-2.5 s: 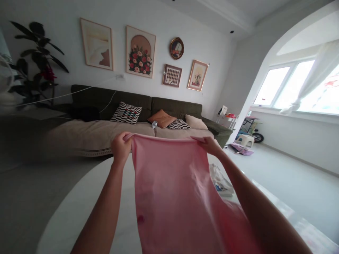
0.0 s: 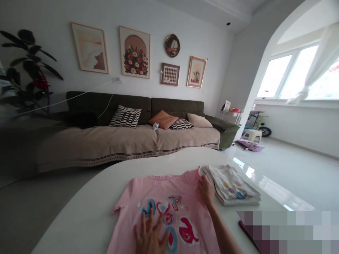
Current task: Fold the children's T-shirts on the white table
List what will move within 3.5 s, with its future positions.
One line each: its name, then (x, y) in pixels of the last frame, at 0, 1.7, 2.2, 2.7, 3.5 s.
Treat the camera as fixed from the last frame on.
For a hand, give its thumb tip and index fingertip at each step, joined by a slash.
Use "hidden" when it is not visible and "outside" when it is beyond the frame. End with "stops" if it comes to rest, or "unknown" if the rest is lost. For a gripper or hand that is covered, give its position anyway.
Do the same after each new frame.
pink children's T-shirt: (163, 217) (163, 217) (166, 215) (164, 214) (169, 241)
right hand: (202, 182)/(203, 182) (127, 191)/(126, 188) (122, 197)/(119, 196) (146, 187)/(149, 179) (219, 252)/(218, 231)

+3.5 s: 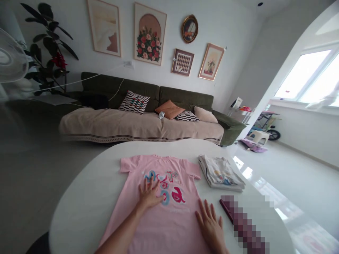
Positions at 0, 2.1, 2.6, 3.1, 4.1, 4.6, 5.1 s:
pink children's T-shirt: (162, 201) (173, 192) (173, 191) (171, 191) (170, 191) (170, 192) (168, 187)
left hand: (164, 198)/(160, 181) (158, 152)/(156, 152) (164, 157)/(162, 157) (145, 157)/(144, 157) unknown
right hand: (198, 214)/(201, 202) (162, 188)/(158, 191) (165, 192)/(159, 201) unknown

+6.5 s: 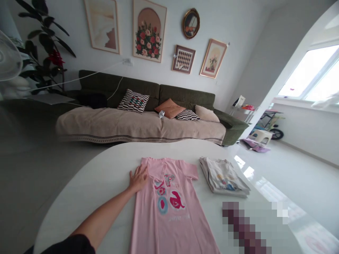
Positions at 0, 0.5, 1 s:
pink children's T-shirt: (168, 205) (168, 202) (166, 196)
left hand: (146, 176)/(147, 168) (157, 184)/(159, 175) (157, 184)/(159, 175)

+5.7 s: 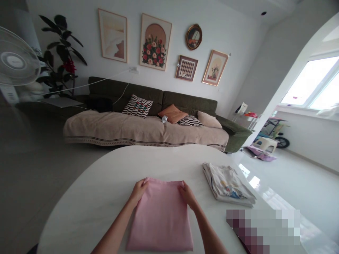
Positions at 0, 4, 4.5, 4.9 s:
pink children's T-shirt: (162, 215) (162, 213) (164, 179) (157, 200)
left hand: (149, 183)/(150, 184) (149, 176)/(150, 180) (147, 196)/(152, 188) (148, 196)/(153, 192)
right hand: (180, 187)/(178, 186) (178, 180)/(178, 187) (199, 184)/(195, 180) (146, 235)/(142, 228)

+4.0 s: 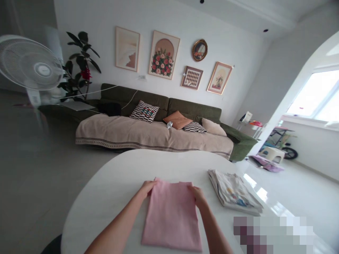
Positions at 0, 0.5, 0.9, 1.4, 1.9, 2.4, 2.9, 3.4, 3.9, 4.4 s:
pink children's T-shirt: (172, 214) (176, 180) (168, 201) (173, 208) (172, 210) stops
left hand: (160, 178)/(160, 182) (162, 194)/(166, 188) (159, 197)/(163, 193) (154, 202)/(157, 196) (152, 190)/(155, 188) (159, 180)/(159, 179) (159, 178)/(159, 179) (159, 179)/(158, 179) (156, 179)/(156, 178) (155, 183)/(155, 181)
right hand: (187, 183)/(186, 190) (208, 187)/(204, 183) (159, 232)/(155, 226) (190, 211)/(189, 201) (195, 193)/(193, 190) (193, 187)/(192, 189) (190, 185)/(188, 185) (187, 183)/(187, 185) (188, 184)/(187, 183) (192, 189)/(190, 186)

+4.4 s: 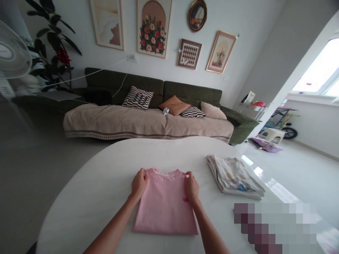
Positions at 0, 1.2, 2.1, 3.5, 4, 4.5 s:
pink children's T-shirt: (165, 202) (166, 201) (167, 198) (176, 179) (189, 180) (237, 171)
right hand: (188, 178)/(186, 175) (167, 206)/(174, 190) (165, 213)/(172, 197) (201, 182)/(204, 184) (206, 173)/(203, 174) (259, 169)/(256, 171)

